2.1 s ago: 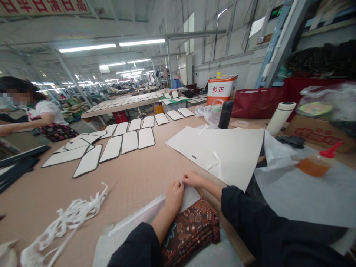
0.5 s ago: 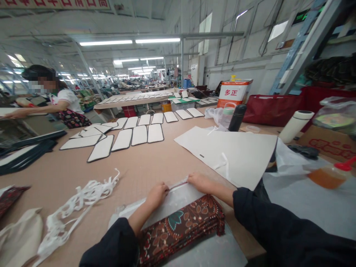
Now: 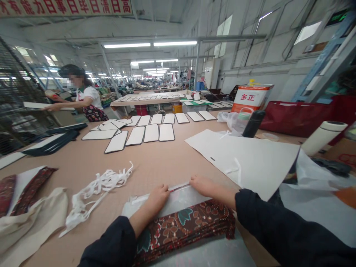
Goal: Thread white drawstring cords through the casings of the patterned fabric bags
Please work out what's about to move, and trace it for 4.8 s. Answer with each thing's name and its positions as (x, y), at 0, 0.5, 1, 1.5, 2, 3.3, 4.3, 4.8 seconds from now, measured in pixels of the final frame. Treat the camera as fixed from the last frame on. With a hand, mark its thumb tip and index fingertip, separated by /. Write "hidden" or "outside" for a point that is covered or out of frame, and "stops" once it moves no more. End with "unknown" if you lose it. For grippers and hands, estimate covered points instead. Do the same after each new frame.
pink-flowered fabric panel with white backing: (178, 200) (177, 201) (168, 207) (167, 206) (172, 207) (166, 210) (168, 208) (167, 212)
left hand: (167, 195)/(168, 198) (150, 199)/(152, 204) (145, 209)/(146, 209) (134, 214)/(135, 215) (129, 216)/(132, 215) (129, 210)/(127, 208) (131, 211)/(135, 211) (133, 211)/(135, 212)
right hand: (195, 185)/(193, 188) (205, 184)/(200, 185) (161, 206)/(159, 206) (177, 193)/(175, 197) (138, 215)/(137, 215) (136, 203)/(132, 209) (134, 202)/(133, 205) (136, 200)/(133, 200)

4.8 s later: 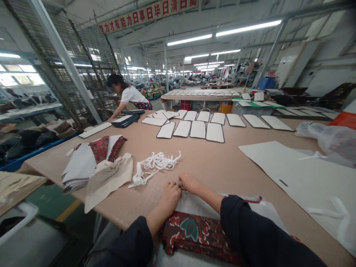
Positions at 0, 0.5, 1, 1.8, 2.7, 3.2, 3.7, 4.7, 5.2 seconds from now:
pink-flowered fabric panel with white backing: (206, 208) (210, 204) (221, 214) (226, 236) stops
dark floral fabric panel with white backing: hidden hidden (218, 199) (216, 203) (210, 203) (220, 205) stops
bundle of white cords: (156, 165) (156, 165) (156, 165) (156, 165) (156, 165) (147, 167) (147, 165) (138, 168) (150, 173)
small tangle of white cords: hidden hidden hidden hidden hidden (171, 162) (226, 158) (221, 153) (221, 153)
left hand: (180, 192)/(181, 193) (182, 191)/(184, 191) (192, 201)/(191, 204) (210, 209)/(211, 205) (196, 205)/(196, 206) (170, 170)/(168, 158) (168, 173)/(164, 169) (148, 167)/(151, 162) (195, 171)/(193, 167)
right hand: (182, 183)/(180, 183) (233, 199)/(230, 203) (259, 225)/(253, 220) (230, 198)/(228, 199) (194, 193)/(186, 195) (178, 152)/(178, 154) (239, 139)/(240, 141) unknown

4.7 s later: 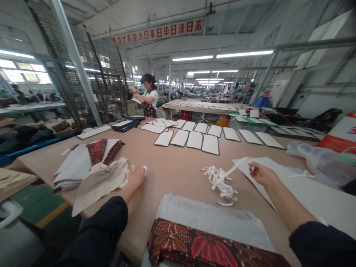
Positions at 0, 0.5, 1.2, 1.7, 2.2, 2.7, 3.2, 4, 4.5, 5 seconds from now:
white drawstring cord: hidden (274, 153) (253, 175) (220, 190) (207, 201) (206, 207) (206, 206) (208, 202) (209, 203) (213, 204)
bundle of white cords: (133, 174) (146, 177) stops
left hand: (143, 173)/(147, 169) (188, 181)/(187, 176) (247, 172)/(248, 176) (191, 186)/(188, 187) (176, 186)/(177, 187) (172, 199)/(174, 199) (170, 199)/(172, 196) (177, 204)/(183, 196) (181, 206)/(191, 201) (202, 206)/(203, 205)

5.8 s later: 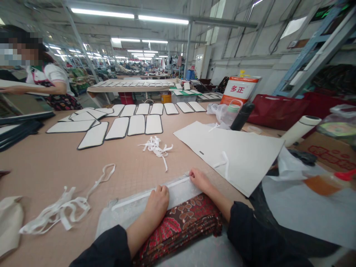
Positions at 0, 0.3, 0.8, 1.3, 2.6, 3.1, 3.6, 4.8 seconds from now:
dark floral fabric panel with white backing: (171, 197) (171, 197) (171, 197) (161, 199) (157, 197) (157, 196) (157, 195) (164, 198)
white drawstring cord: (151, 192) (151, 193) (153, 194) (162, 188) (154, 190) (155, 189) (154, 189) (151, 192)
left hand: (164, 196)/(167, 191) (165, 195)/(168, 190) (111, 222)/(121, 213) unknown
right hand: (194, 177)/(191, 177) (185, 181)/(181, 182) (193, 186)/(189, 187) (195, 180)/(194, 181) (195, 177)/(193, 174) (191, 174)/(190, 174) (190, 173)/(190, 175) (191, 177)/(185, 178)

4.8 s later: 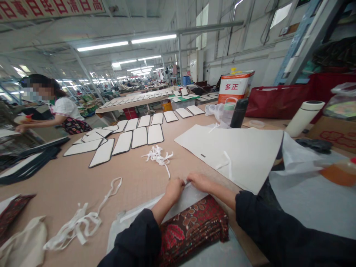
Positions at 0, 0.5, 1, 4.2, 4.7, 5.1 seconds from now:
dark floral fabric panel with white backing: (170, 206) (169, 209) (162, 214) (143, 236) (158, 224) (155, 223)
left hand: (182, 186)/(184, 187) (169, 198)/(171, 201) (131, 222)/(135, 225) (122, 242)/(124, 238) (115, 243)/(121, 235) (116, 241)/(121, 235)
right hand: (192, 182)/(187, 183) (192, 189)/(189, 192) unknown

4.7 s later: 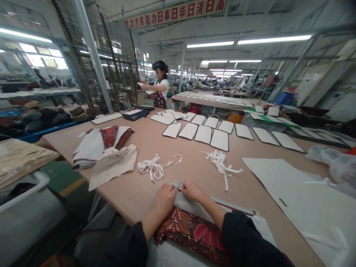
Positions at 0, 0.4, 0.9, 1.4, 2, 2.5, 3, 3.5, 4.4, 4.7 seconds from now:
dark floral fabric panel with white backing: (206, 211) (204, 208) (202, 209) (202, 208) (202, 208) (205, 208) (213, 210) (222, 243) (217, 240) (217, 240)
white-backed fabric panel: hidden hidden hidden hidden hidden hidden hidden (214, 208) (222, 214) (217, 213)
left hand: (174, 193)/(178, 191) (175, 193)/(178, 192) (176, 192)/(177, 192) (176, 191)/(178, 188) (175, 191)/(178, 188) (177, 191)/(181, 188) (192, 194)/(195, 188) (191, 235)/(192, 242) (203, 200)/(204, 199) (198, 199)/(198, 199)
right hand: (184, 191)/(183, 192) (182, 186)/(178, 182) (179, 182)/(177, 184) (178, 182)/(176, 182) (179, 183)/(177, 183) (185, 188)/(183, 190) (233, 210)/(231, 208) (241, 226)/(235, 224) (245, 221)/(244, 213) (216, 197)/(212, 197)

